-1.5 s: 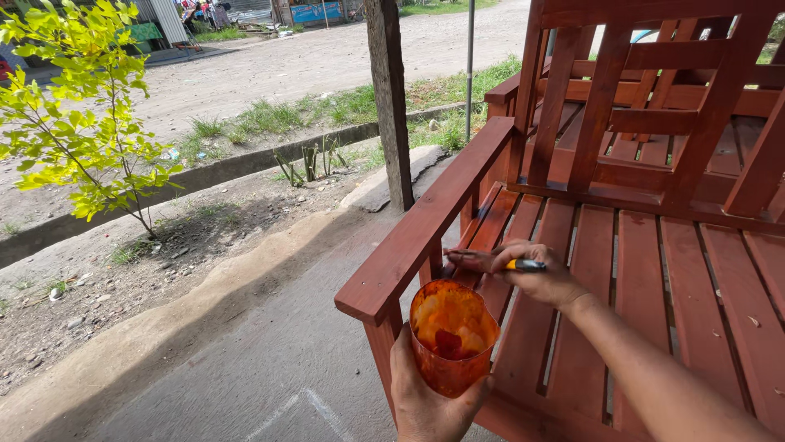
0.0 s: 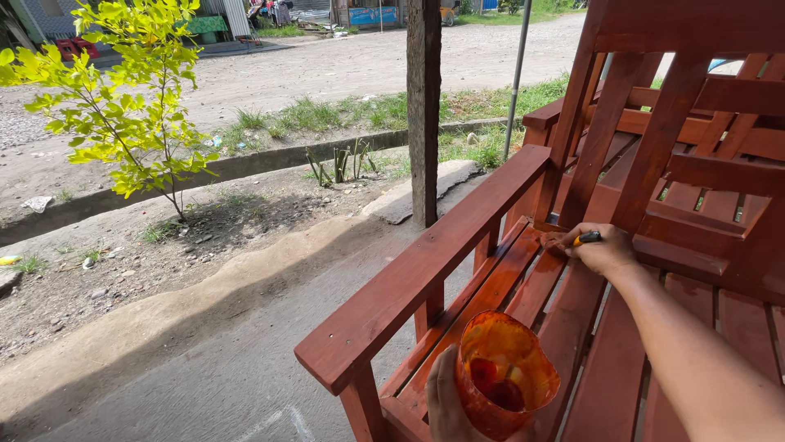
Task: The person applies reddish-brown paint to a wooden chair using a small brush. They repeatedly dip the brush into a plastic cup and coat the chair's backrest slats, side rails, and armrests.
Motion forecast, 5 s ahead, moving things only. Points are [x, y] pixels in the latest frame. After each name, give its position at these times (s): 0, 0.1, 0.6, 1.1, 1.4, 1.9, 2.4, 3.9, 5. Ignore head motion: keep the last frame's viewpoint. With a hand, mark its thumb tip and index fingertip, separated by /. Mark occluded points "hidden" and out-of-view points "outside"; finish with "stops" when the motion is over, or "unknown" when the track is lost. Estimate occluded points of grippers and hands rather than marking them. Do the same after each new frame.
orange-stained plastic cup: [504, 374] [506, 373] [486, 409] [488, 341] [485, 313] [464, 289] [452, 268] [474, 267] [490, 242]
paintbrush with yellow and black handle: [569, 242] [565, 245] [544, 305] [562, 389] [509, 435] [536, 363] [503, 362] [541, 372] [494, 351]
left hand: [520, 405]/[446, 345] [523, 410]/[447, 348] outside/[437, 373] [503, 422]/[439, 301] [503, 395]/[440, 280] [481, 371]/[443, 263] [474, 343]/[435, 251] [499, 342]/[448, 244] [511, 323]/[463, 224]
right hand: [566, 251]/[564, 241] [560, 258]/[559, 248] [544, 323]/[539, 312] [522, 384]/[528, 365] outside/[499, 441] [512, 361]/[516, 351] [495, 360]/[501, 349] [526, 382]/[531, 367] [495, 302]/[504, 290]

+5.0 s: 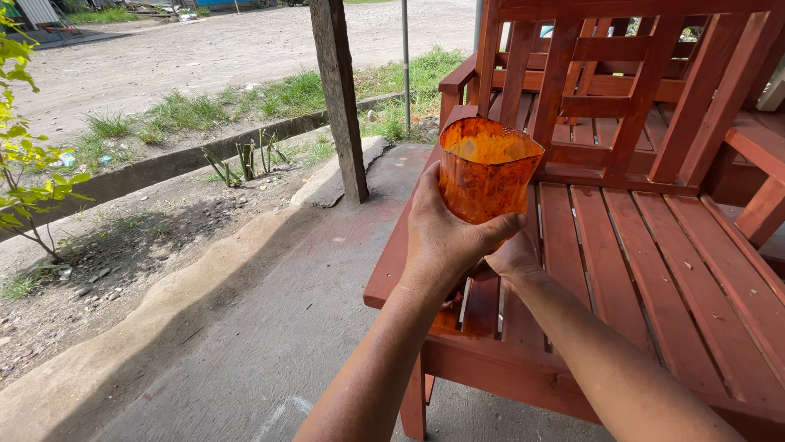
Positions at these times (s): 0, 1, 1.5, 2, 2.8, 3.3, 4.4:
orange-stained plastic cup: [487, 171] [480, 159] [471, 150] [462, 139] [475, 114] [469, 120] [485, 134]
paintbrush with yellow and black handle: [476, 268] [477, 260] [474, 257] [482, 217] [500, 189] [509, 173] [473, 250]
left hand: [519, 218]/[457, 166] [517, 204]/[452, 154] [502, 195]/[440, 146] [484, 180]/[436, 133] [496, 145]/[448, 107] [489, 155]/[438, 114] [508, 182]/[447, 130]
right hand: [470, 230]/[471, 221] [467, 216]/[462, 207] [461, 254]/[465, 255] [476, 201]/[481, 205] [488, 150]/[490, 151] [495, 176]/[501, 172] [471, 268]/[473, 264]

